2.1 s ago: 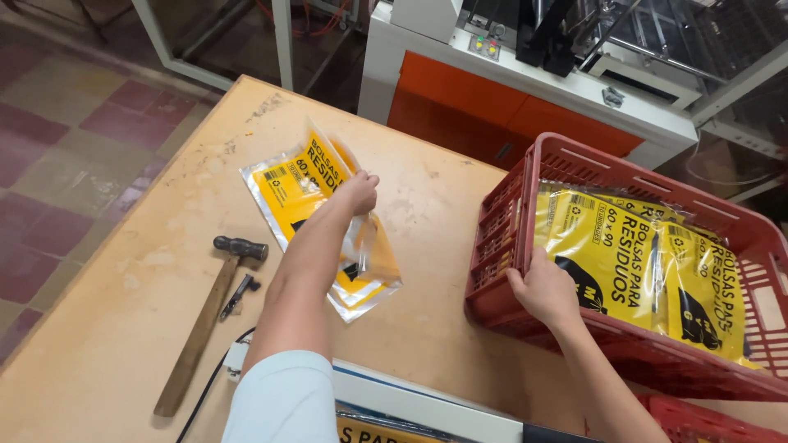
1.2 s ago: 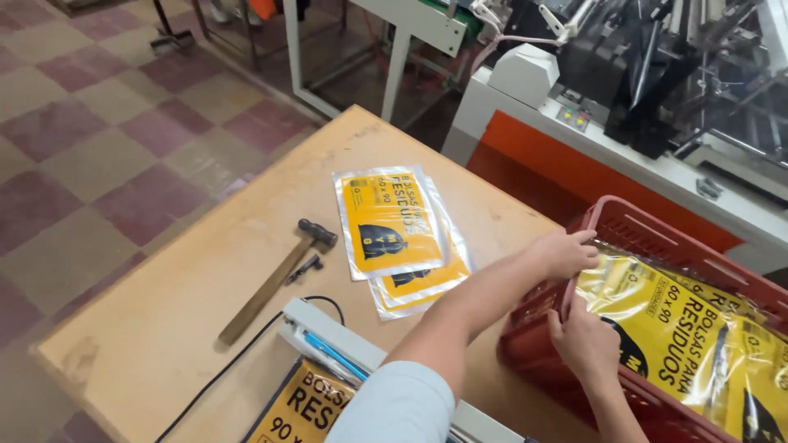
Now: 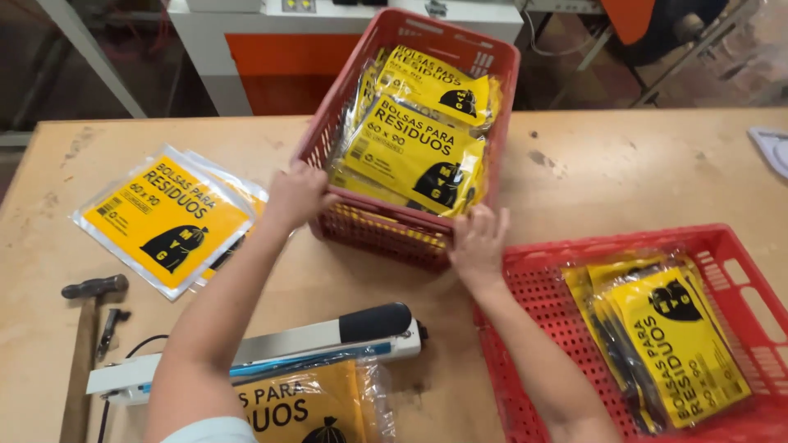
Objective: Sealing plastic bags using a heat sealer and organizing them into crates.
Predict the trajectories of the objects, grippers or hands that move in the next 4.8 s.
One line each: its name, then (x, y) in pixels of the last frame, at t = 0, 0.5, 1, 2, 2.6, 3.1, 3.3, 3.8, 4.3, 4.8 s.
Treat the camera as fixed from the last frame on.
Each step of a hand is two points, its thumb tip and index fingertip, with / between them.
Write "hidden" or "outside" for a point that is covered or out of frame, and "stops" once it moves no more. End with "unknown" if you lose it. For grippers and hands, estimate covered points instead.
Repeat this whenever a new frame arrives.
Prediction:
dark red plastic crate: (412, 135) (384, 128) (386, 132) (351, 146) (347, 174) stops
yellow pack of garbage bags: (412, 154) (412, 154) (412, 154) (412, 154) (382, 145) (400, 134) (380, 311) outside outside outside
left hand: (341, 197)/(320, 187) (405, 234)/(413, 202) (379, 199)/(360, 174) (359, 205)/(346, 196) (334, 265)/(331, 243) outside outside outside (221, 442)/(223, 433) (200, 394)/(207, 387)
right hand: (450, 233)/(462, 218) (514, 183)/(521, 139) (460, 191)/(488, 160) (491, 165)/(485, 132) (399, 180)/(425, 161) (403, 119)/(413, 109) (443, 251)/(440, 193) outside outside/(329, 417) (354, 352)/(353, 351)

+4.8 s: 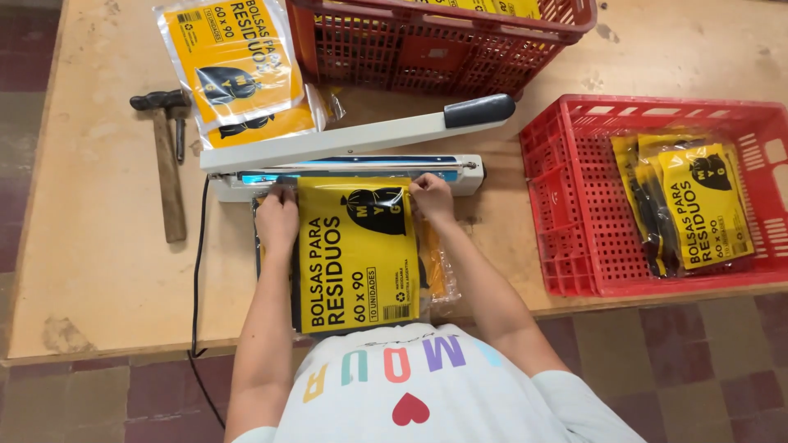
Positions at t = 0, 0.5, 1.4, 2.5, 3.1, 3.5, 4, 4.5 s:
yellow pack of garbage bags: (355, 255) (352, 248) (357, 241) (360, 243) (360, 244) (365, 246) (370, 269) (378, 286)
left hand: (289, 191)/(290, 191) (283, 184)/(286, 187) (289, 181)/(292, 189) (327, 202)/(303, 206) (326, 200)/(300, 206) (327, 213)/(315, 211) (317, 246)/(316, 244) (311, 233)/(312, 232)
right hand: (414, 185)/(411, 185) (409, 174)/(411, 178) (399, 165)/(411, 174) (359, 149)/(388, 155) (359, 147)/(387, 155) (368, 133)/(386, 134) (361, 200)/(365, 196) (355, 219)/(375, 221)

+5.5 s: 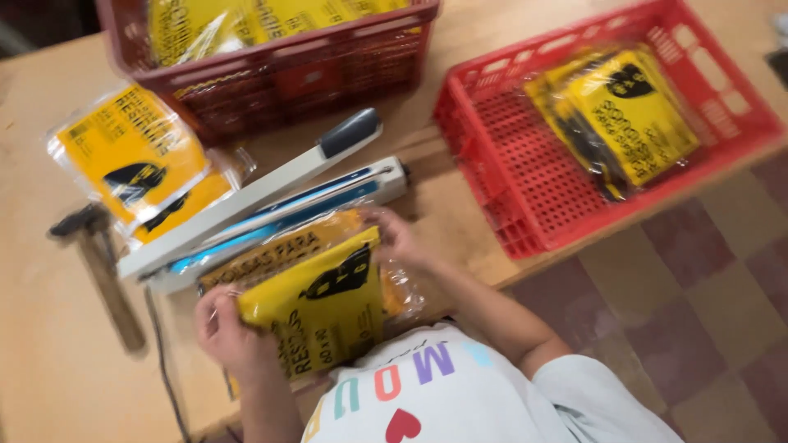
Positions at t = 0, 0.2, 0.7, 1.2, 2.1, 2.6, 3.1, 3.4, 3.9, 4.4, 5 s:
yellow pack of garbage bags: (318, 305) (316, 289) (588, 97) (523, 140) stops
yellow pack of garbage bags: (197, 27) (197, 27) (197, 27) (197, 27) (197, 27) (210, 37) (208, 5) outside (254, 283) (312, 296) (313, 300)
left hand: (226, 295)/(230, 297) (238, 280)/(233, 290) (289, 256)/(296, 255) (313, 273)/(319, 274) (305, 287)/(308, 290) unknown
right hand: (367, 265)/(359, 228) (381, 273)/(377, 265) (650, 84)/(644, 97) (340, 50)/(337, 22) (295, 46)/(328, 61) (232, 43)/(267, 36) outside outside (335, 261)/(322, 247) (375, 239)/(365, 216) (348, 229)/(360, 234)

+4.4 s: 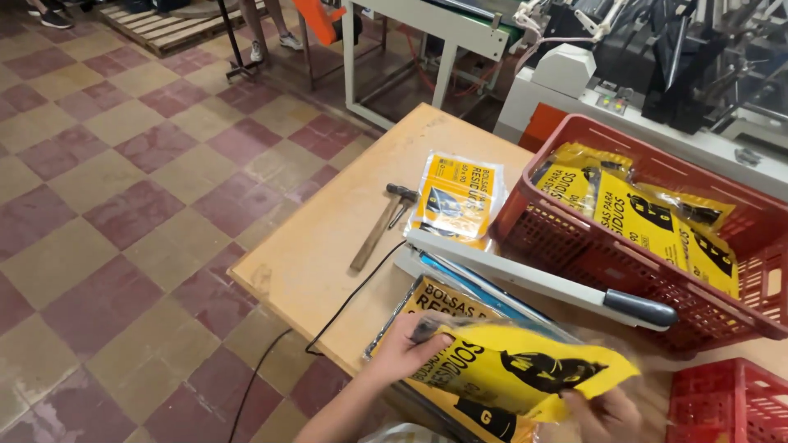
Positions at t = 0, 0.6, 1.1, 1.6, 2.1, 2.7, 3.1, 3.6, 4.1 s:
yellow pack of garbage bags: (523, 367) (470, 371) (461, 368) (468, 365) (460, 371) (468, 363) (469, 363) (469, 363) (481, 362)
white heat sealer with black-handled lever: (523, 289) (523, 289) (523, 289) (523, 289) (498, 297) (500, 295) (498, 297) (495, 295) (507, 289)
left hand: (451, 336)/(466, 330) (447, 320)/(437, 300) (443, 291)/(441, 290) (444, 286)/(439, 291) (442, 287)/(438, 291) (452, 314)/(448, 318) (451, 320)/(447, 318) (456, 328)/(446, 327) (431, 340)/(433, 330)
right hand: (568, 393)/(577, 371) (541, 363)/(545, 376) (534, 343)/(533, 343) (527, 318)/(534, 316) (520, 290)/(533, 305) (517, 287)/(528, 307) (516, 288)/(527, 306) (515, 289)/(526, 299) (553, 337)/(572, 324)

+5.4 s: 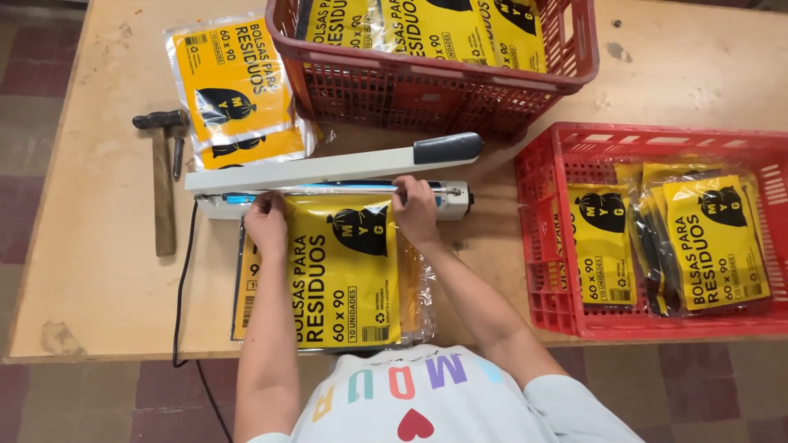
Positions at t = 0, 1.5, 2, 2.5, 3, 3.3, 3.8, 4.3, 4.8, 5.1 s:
yellow pack of garbage bags: (342, 271) (351, 273) (352, 273) (347, 271) (343, 265) (346, 257) (670, 175) (610, 215) stops
yellow pack of garbage bags: (437, 27) (437, 27) (437, 27) (437, 27) (437, 27) (437, 27) (437, 27) (437, 27) (430, 10) (424, 4)
left hand: (278, 198)/(283, 196) (301, 234)/(282, 234) (300, 236)/(282, 233) (301, 237)/(276, 232) (288, 258)/(287, 247) (303, 270)/(295, 254) (320, 248)/(323, 250) (315, 253)/(318, 253) (323, 253)/(323, 255) (326, 251)/(324, 252)
right hand: (393, 195)/(391, 186) (332, 171)/(363, 176) (334, 173)/(365, 179) (332, 171)/(364, 178) (356, 200)/(356, 181) (391, 274)/(388, 266) (783, 268)/(781, 265) (565, 86)/(573, 65) (440, 39)/(489, 13) (454, 19)/(454, 17)

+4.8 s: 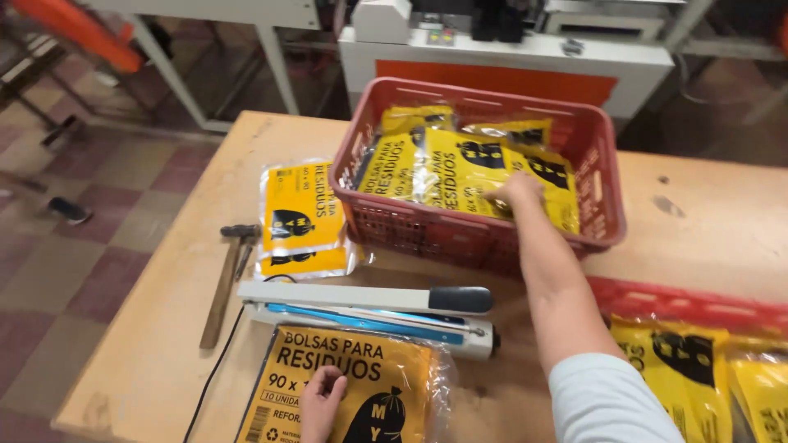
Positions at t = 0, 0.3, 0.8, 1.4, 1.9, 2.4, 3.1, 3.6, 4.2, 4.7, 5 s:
yellow pack of garbage bags: (470, 172) (463, 171) (425, 232) (321, 431) (332, 419) (351, 403) (355, 403) (340, 398) (341, 399) (341, 401) (330, 411)
white heat sealer with black-handled lever: (367, 314) (367, 314) (367, 314) (367, 314) (367, 314) (367, 314) (358, 319) (354, 318) (355, 319) (357, 318) (351, 311)
left hand: (344, 378)/(344, 381) (347, 377)/(345, 378) (332, 379)/(339, 344) (285, 376)/(291, 385) (305, 351)/(307, 352) (306, 326)/(309, 328) (304, 323)/(307, 321) (306, 329)/(306, 346) (308, 333)/(309, 342) (327, 343)/(305, 330) (312, 360)/(312, 350)
right hand: (479, 195)/(526, 175) (490, 183)/(491, 180) (480, 295)/(488, 269) (371, 418)/(384, 395) (404, 348)/(411, 339) (418, 333)/(431, 335) (364, 293)/(392, 292) (351, 300)/(383, 307) (352, 298)/(384, 309) (352, 299)/(381, 303) (330, 311)/(346, 291)

